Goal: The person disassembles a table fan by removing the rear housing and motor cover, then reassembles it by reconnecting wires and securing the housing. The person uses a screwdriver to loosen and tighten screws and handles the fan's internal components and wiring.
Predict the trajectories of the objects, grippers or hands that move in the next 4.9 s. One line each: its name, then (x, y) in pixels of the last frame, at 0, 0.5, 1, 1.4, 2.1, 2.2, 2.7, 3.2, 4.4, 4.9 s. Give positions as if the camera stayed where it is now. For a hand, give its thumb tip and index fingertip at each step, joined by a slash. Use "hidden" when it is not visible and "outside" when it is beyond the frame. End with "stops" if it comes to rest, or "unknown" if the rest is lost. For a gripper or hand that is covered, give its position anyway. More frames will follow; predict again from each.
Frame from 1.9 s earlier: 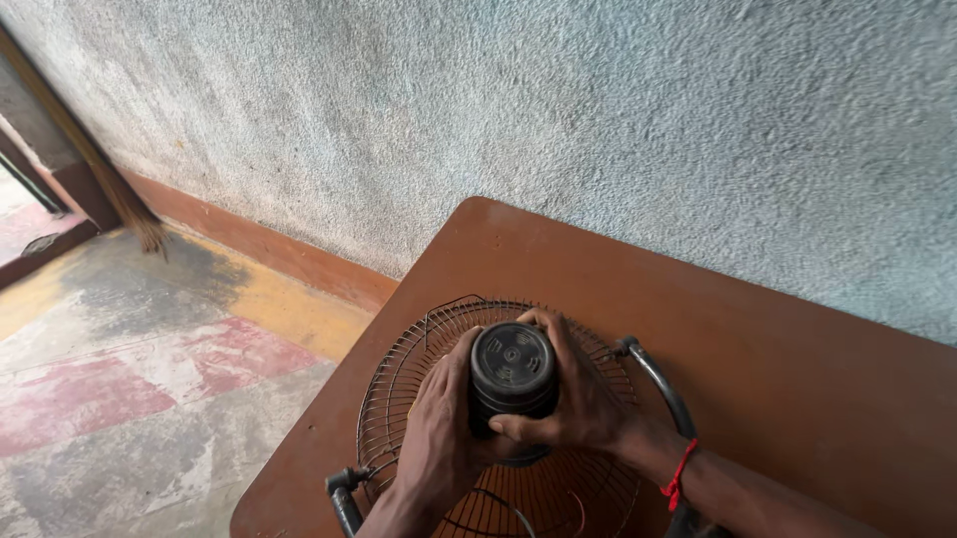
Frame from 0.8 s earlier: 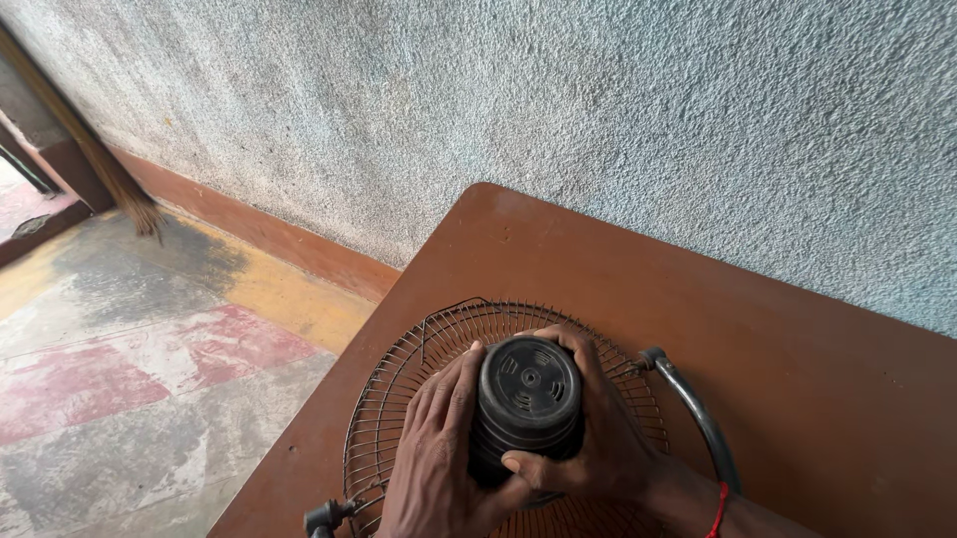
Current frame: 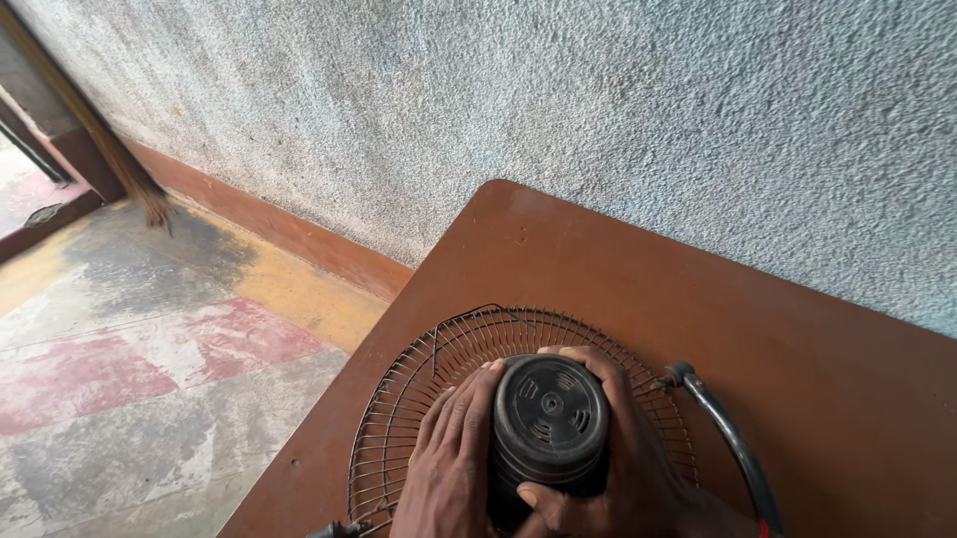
left hand: (551, 491)/(483, 367) (548, 483)/(480, 364) (559, 494)/(475, 365) (549, 487)/(473, 371) (520, 467)/(478, 376) (515, 462)/(480, 378) (541, 484)/(477, 375) (544, 487)/(478, 376) (563, 504)/(475, 369) (555, 492)/(478, 364)

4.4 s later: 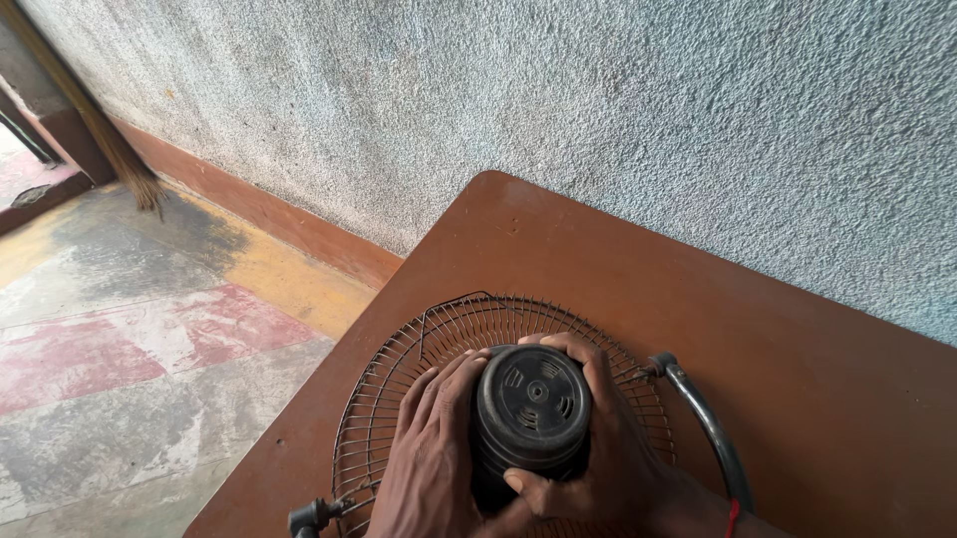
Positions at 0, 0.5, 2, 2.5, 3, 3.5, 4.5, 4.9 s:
black fan motor cover: (532, 408) (532, 406) (516, 390) (504, 382) (499, 389) (500, 383) stops
left hand: (551, 489)/(468, 355) (544, 477)/(471, 350) (518, 467)/(463, 346) (518, 468)/(459, 351) (523, 481)/(471, 342) (522, 479)/(461, 344) (522, 472)/(462, 338) (524, 471)/(463, 337)
right hand: (518, 473)/(548, 344) (516, 466)/(548, 338) (508, 459)/(528, 328) (505, 473)/(518, 329) (678, 450)/(678, 426) outside outside outside

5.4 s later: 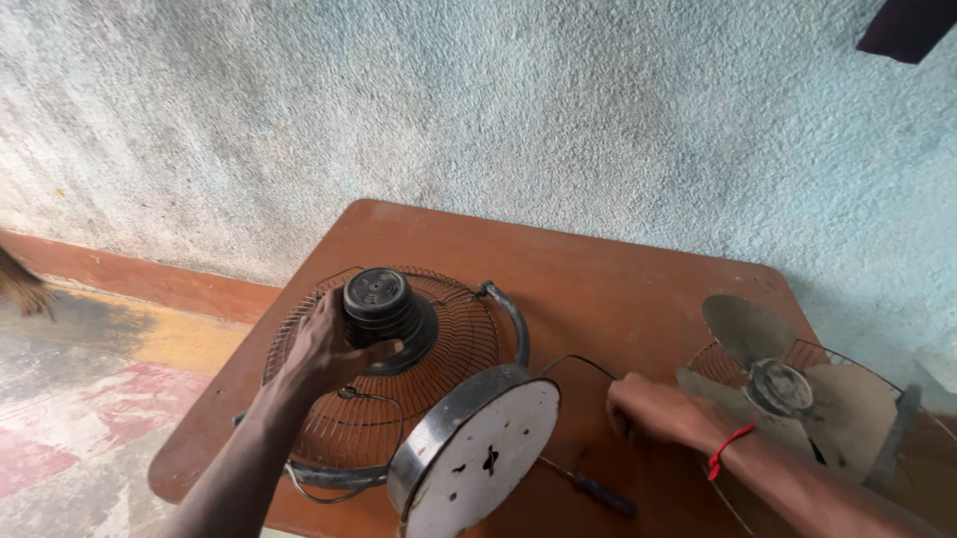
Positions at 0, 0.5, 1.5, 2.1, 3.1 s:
small screw: hidden (441, 297) (378, 291) hidden hidden
right hand: (629, 419)/(625, 423) (454, 296)/(442, 287) (379, 280)/(371, 280) (379, 294)/(379, 296) (366, 291)/(395, 284)

